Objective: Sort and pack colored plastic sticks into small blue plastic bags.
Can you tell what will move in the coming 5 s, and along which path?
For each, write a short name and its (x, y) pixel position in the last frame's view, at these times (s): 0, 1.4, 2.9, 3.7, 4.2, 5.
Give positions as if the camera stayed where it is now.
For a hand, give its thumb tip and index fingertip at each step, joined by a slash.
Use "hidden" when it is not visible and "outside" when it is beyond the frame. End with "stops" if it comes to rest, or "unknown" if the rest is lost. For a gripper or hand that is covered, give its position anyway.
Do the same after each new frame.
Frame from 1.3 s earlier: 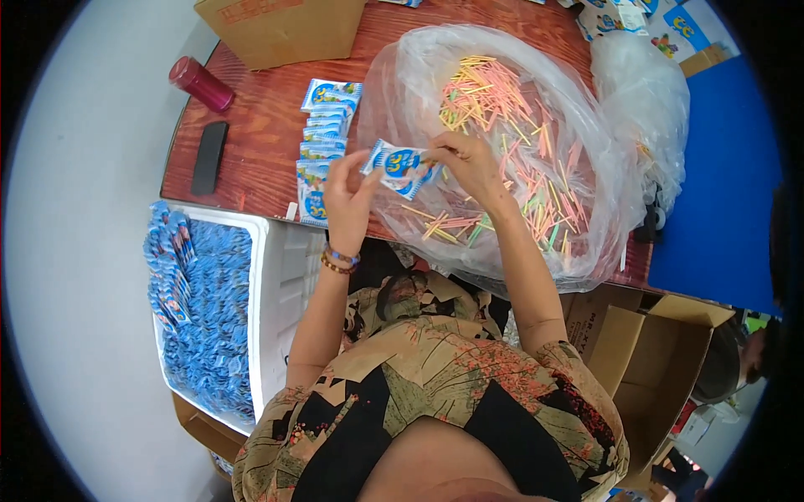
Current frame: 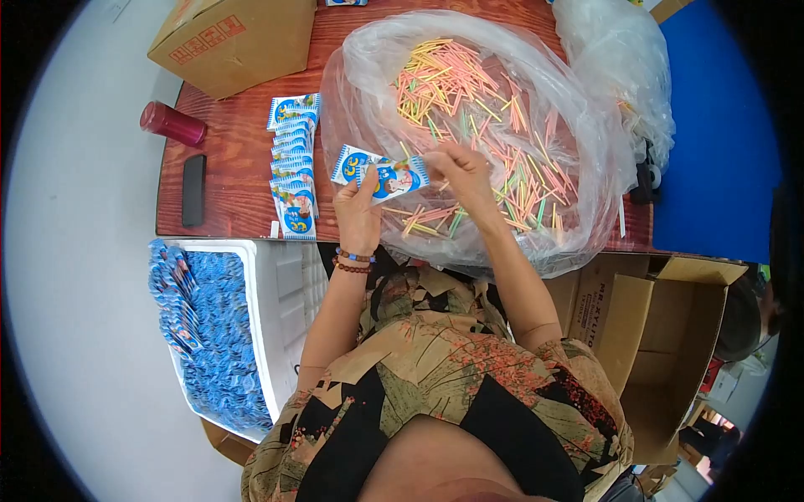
bunch of pink plastic sticks: hidden hidden (482, 116) (463, 144) (443, 159) (405, 161)
left hand: (371, 170)/(378, 169) (372, 176)/(385, 180) (370, 181)/(385, 181) (378, 168)/(394, 173) (377, 170)/(391, 168) (366, 176)/(378, 172)
right hand: (426, 164)/(422, 163) (451, 98)/(445, 94) (475, 115)/(478, 113) (458, 140)/(451, 132) (429, 158)/(422, 148) (484, 125)/(494, 123)

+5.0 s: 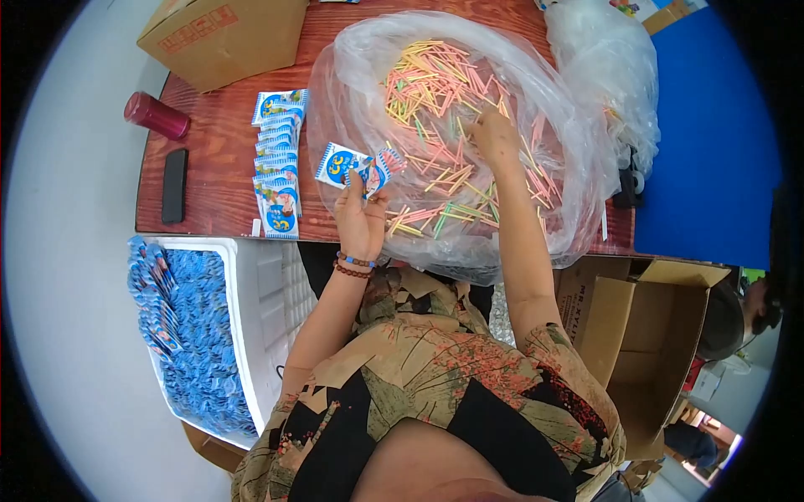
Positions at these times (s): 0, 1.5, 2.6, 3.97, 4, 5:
small blue printed bag: (374, 173) (385, 157) (286, 213) stops
small blue printed bag: (338, 166) (339, 163) (357, 166) (358, 172) (357, 171) (383, 175)
left hand: (352, 174)/(365, 171) (351, 174)/(357, 160) (299, 214)/(252, 203) (338, 179)/(318, 160) (339, 175)/(318, 156) (359, 167)/(364, 164)
right hand: (472, 128)/(482, 126) (399, 166)/(395, 148) (293, 198)/(300, 195) (370, 145)/(370, 139) (370, 145)/(369, 139) (395, 169)/(392, 167)

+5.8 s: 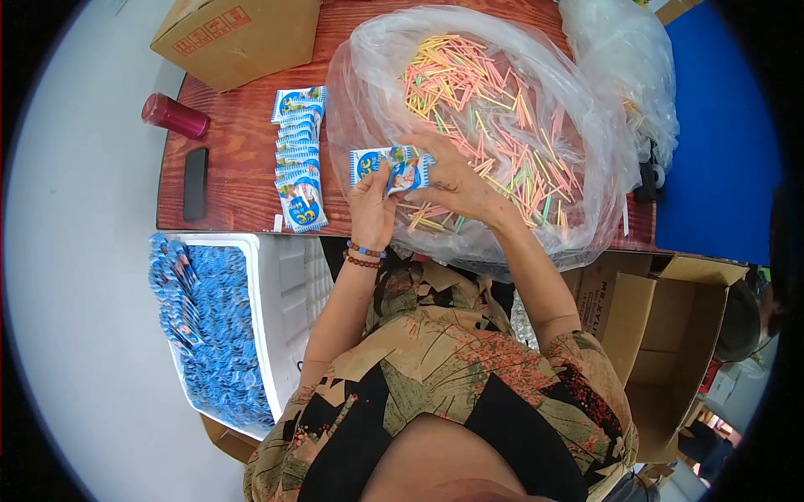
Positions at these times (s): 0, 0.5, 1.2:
small blue printed bag: (407, 171) (400, 177) (397, 196)
left hand: (380, 165)/(391, 166) (371, 175)/(382, 177) (367, 185)/(383, 181)
right hand: (415, 197)/(410, 176) (439, 154)/(432, 148) (456, 72)/(462, 64)

